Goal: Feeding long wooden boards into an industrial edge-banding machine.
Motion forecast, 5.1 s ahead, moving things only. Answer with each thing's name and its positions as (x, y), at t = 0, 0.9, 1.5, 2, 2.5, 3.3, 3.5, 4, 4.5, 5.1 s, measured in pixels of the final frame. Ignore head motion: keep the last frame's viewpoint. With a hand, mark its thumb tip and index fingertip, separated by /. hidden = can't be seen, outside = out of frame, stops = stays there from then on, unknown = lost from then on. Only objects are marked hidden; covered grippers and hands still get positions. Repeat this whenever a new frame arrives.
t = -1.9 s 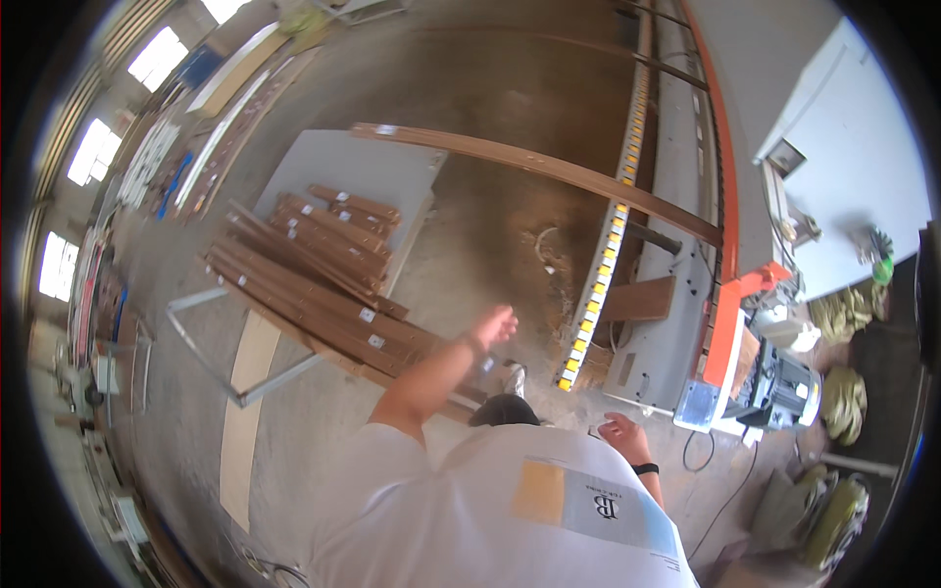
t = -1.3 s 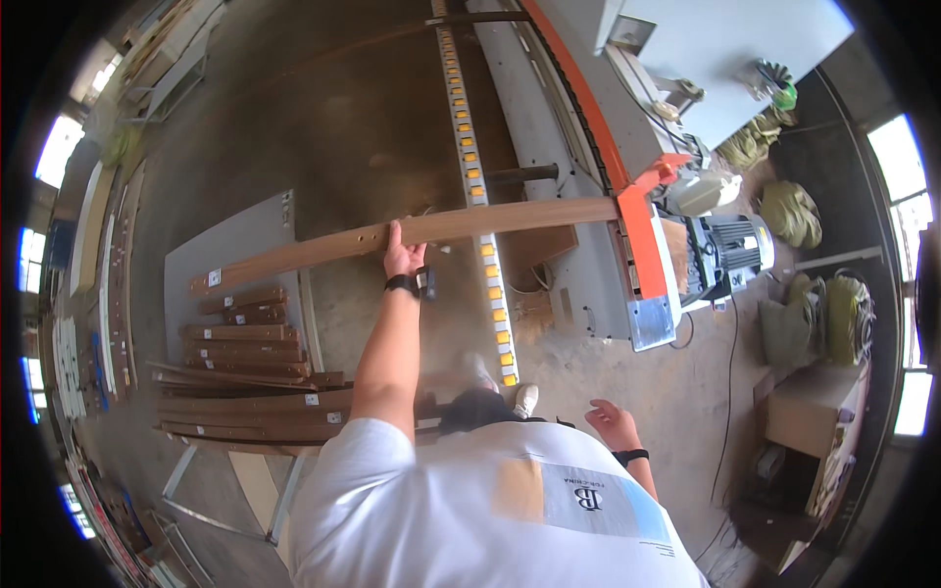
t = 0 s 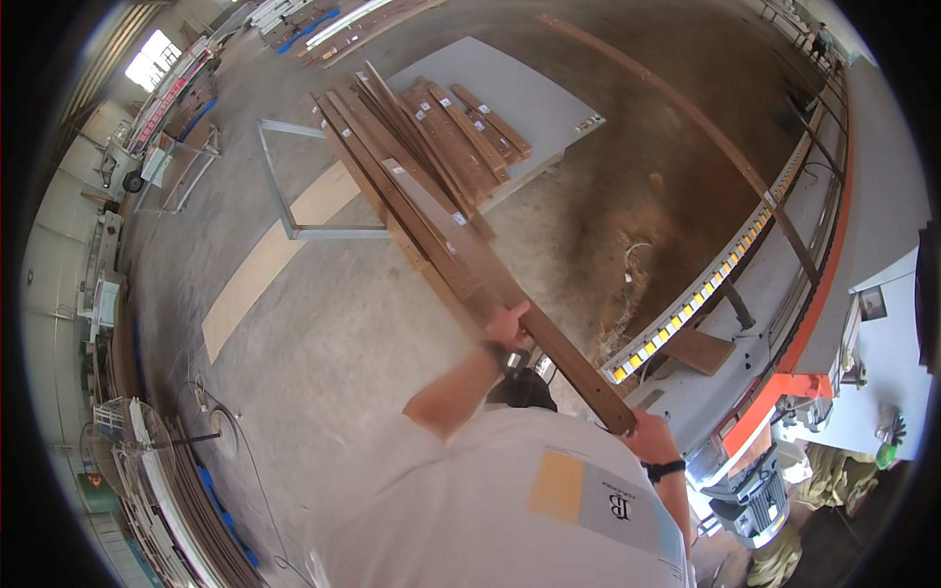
long brown wooden board: (482, 265) (440, 178) (440, 178) (440, 178) hidden hidden hidden hidden hidden hidden
long brown wooden board: (706, 125) (706, 125) (706, 125) (685, 247) (525, 264) (429, 235) (436, 202) stops
short brown wooden board: (816, 135) (816, 135) (816, 135) (816, 135) (816, 135) (816, 135) (816, 135) (816, 135) (816, 135) (678, 301)
left hand: (528, 301)/(533, 303) (517, 281)/(516, 279) (629, 220)/(626, 229) (618, 231)/(619, 230) (523, 282)/(529, 284) (528, 347)/(531, 350) (492, 317)/(492, 314) (562, 322)/(564, 323) (669, 270)/(665, 273) (604, 233)/(615, 248)
right hand: (616, 434)/(631, 412) (618, 411)/(628, 397) (622, 461)/(628, 457) (660, 459)/(674, 454) (664, 501)/(688, 479) (559, 413)/(570, 369) (570, 421)/(579, 385) (607, 422)/(617, 402) (628, 435)/(636, 427) (674, 427)/(690, 423)

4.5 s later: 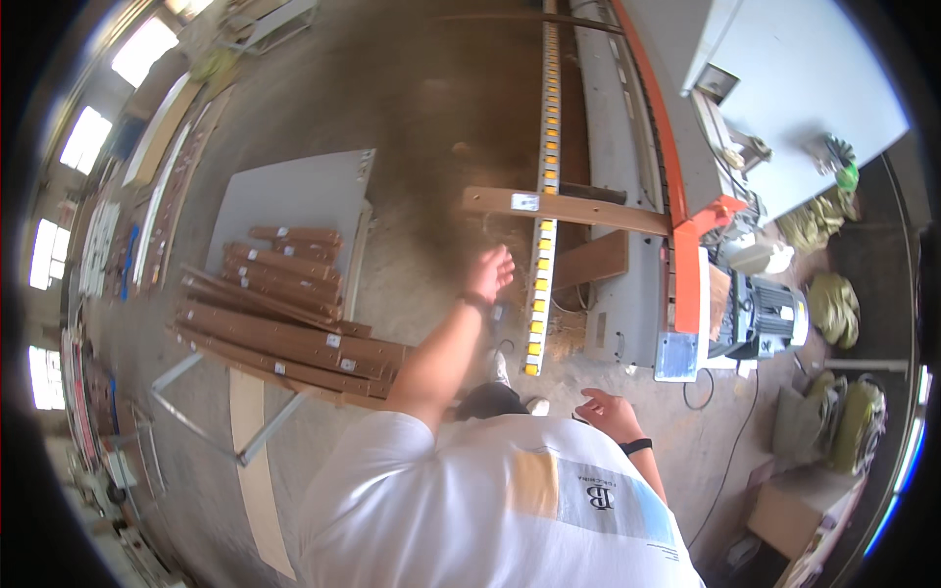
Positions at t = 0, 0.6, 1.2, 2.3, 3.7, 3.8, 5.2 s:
short brown wooden board: (566, 207) (516, 277) (447, 325) (281, 254) stops
medium brown wooden board: (529, 18) (529, 18) (529, 18) (529, 18) (438, 265) (423, 273) (301, 328)
left hand: (502, 245)/(505, 246) (428, 267)/(449, 265) (408, 313)/(419, 312) (392, 320)/(391, 320) (414, 261)/(430, 263) (410, 267)/(427, 271) (396, 332)/(395, 331)
right hand: (581, 409)/(585, 392) (618, 363)/(631, 345) (542, 362)/(540, 322) (515, 346)/(516, 320) (636, 332)/(660, 299) (632, 333)/(654, 297) (467, 349)/(467, 335)

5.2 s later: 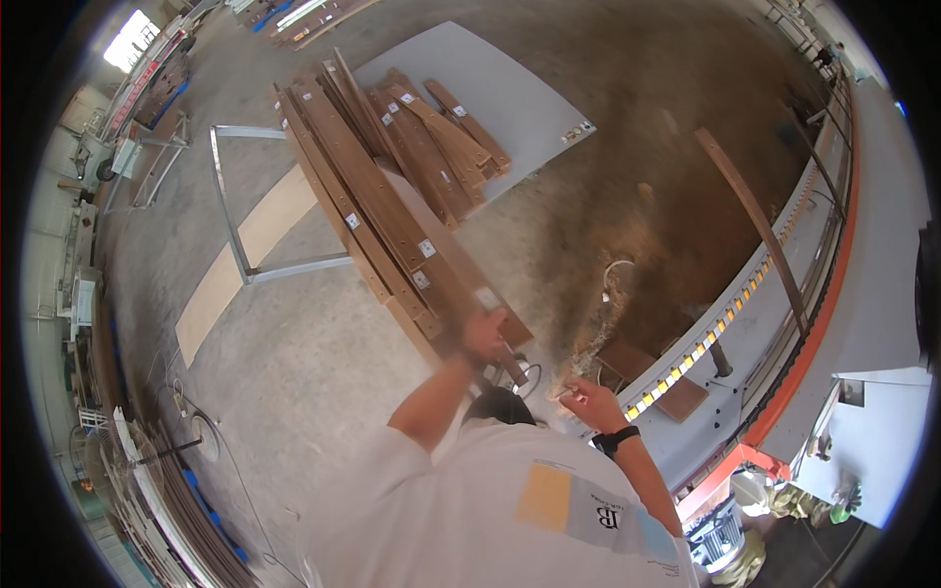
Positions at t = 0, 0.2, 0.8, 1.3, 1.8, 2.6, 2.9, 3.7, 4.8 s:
medium brown wooden board: (448, 250) (419, 203) (426, 165) hidden hidden hidden hidden hidden hidden
medium brown wooden board: (762, 220) (762, 220) (762, 220) (762, 220) (699, 369) (505, 337) (448, 298) (407, 177) (461, 183)
medium brown wooden board: (813, 154) (813, 154) (813, 154) (813, 154) (813, 154) (813, 154) (813, 154) (813, 154) (702, 351)
left hand: (507, 314)/(503, 310) (458, 251)/(454, 252) (581, 322)/(582, 321) (695, 298)/(688, 298) (646, 311)/(650, 323) (483, 277)/(490, 279) (518, 336)/(521, 331) (446, 225)/(446, 224) (667, 298)/(669, 311)
right hand: (563, 398)/(568, 383) (571, 407)/(577, 390) (605, 437)/(612, 424) (606, 489)/(613, 482) (639, 489)/(653, 484) (627, 419)/(621, 424) (539, 393)/(545, 402) (575, 424)/(578, 421) (616, 471)/(622, 466)

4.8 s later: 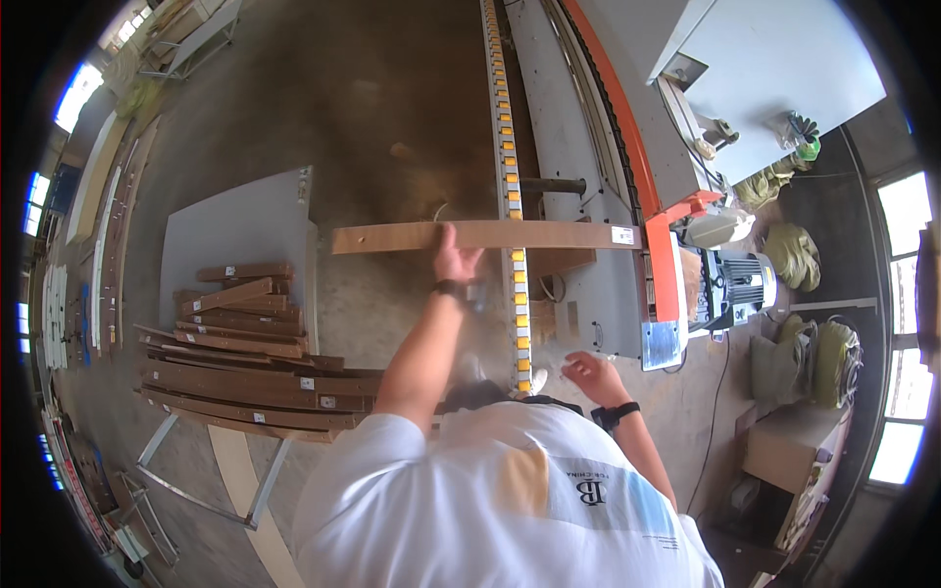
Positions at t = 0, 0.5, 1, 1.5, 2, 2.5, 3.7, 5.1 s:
medium brown wooden board: (485, 234) (397, 338) (316, 383) (286, 379) (235, 353) (235, 353) hidden hidden
medium brown wooden board: (331, 14) (331, 14) (331, 14) (331, 14) (331, 14) (331, 14) (520, 188) (310, 394)
left hand: (444, 222)/(463, 223) (336, 326)/(358, 322) (349, 352)/(356, 348) (384, 365)/(378, 363) (356, 335)/(356, 334) (443, 297)/(445, 294) (474, 189)/(488, 195) (356, 348)/(356, 343)
right hand: (568, 368)/(572, 358) (582, 328)/(583, 285) (449, 369)/(441, 338) (427, 388)/(408, 356) (475, 373)/(465, 350) (554, 374)/(555, 359) (581, 393)/(584, 382) (438, 365)/(430, 331)

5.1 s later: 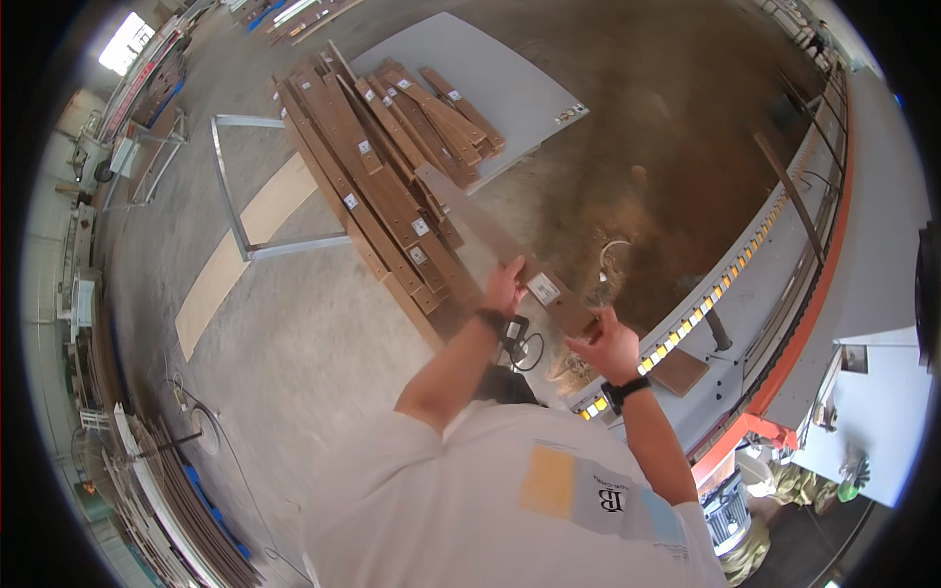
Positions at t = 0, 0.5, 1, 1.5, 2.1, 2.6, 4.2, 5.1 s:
medium brown wooden board: (503, 247) (449, 222) (403, 135) (403, 135) hidden hidden hidden hidden
short brown wooden board: (791, 191) (791, 191) (791, 191) (791, 191) (718, 288) (687, 325) (498, 152) (459, 158)
left hand: (520, 256)/(522, 253) (511, 286)/(510, 281) (470, 226)/(471, 229) (602, 294)/(602, 293) (704, 260)/(698, 265) (674, 287)/(673, 300) (506, 176)/(512, 177) (480, 185)/(490, 190)
right hand: (572, 339)/(594, 313) (527, 318)/(542, 290) (575, 355)/(584, 332) (623, 428)/(632, 421) (599, 482)/(605, 480) (619, 470)/(625, 468) (601, 383)/(616, 365) (595, 381)/(606, 361)

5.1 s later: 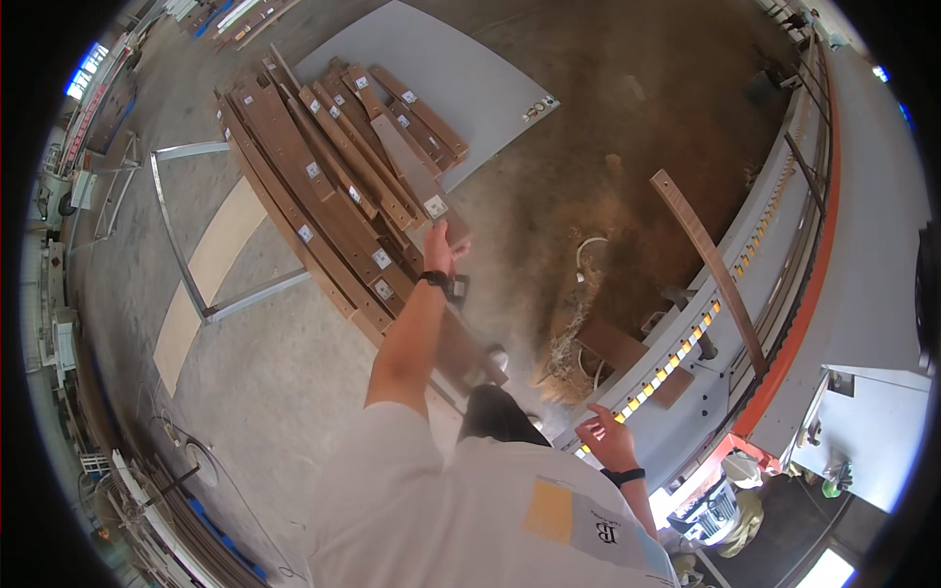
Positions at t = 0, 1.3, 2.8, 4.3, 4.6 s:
short brown wooden board: (419, 179) (388, 123) stops
short brown wooden board: (716, 265) (671, 350) (425, 219) (372, 182) (372, 182)
very short brown wooden board: (806, 173) (806, 173) (806, 173) (672, 365) (662, 356)
left hand: (445, 218)/(456, 221) (647, 314)/(645, 320) (464, 246)/(471, 245) (533, 380)/(533, 383) (550, 390)/(550, 387)
right hand: (582, 429)/(592, 405) (613, 464)/(621, 452) (575, 414)/(585, 388) (684, 418)/(711, 397) (660, 421)/(685, 400)

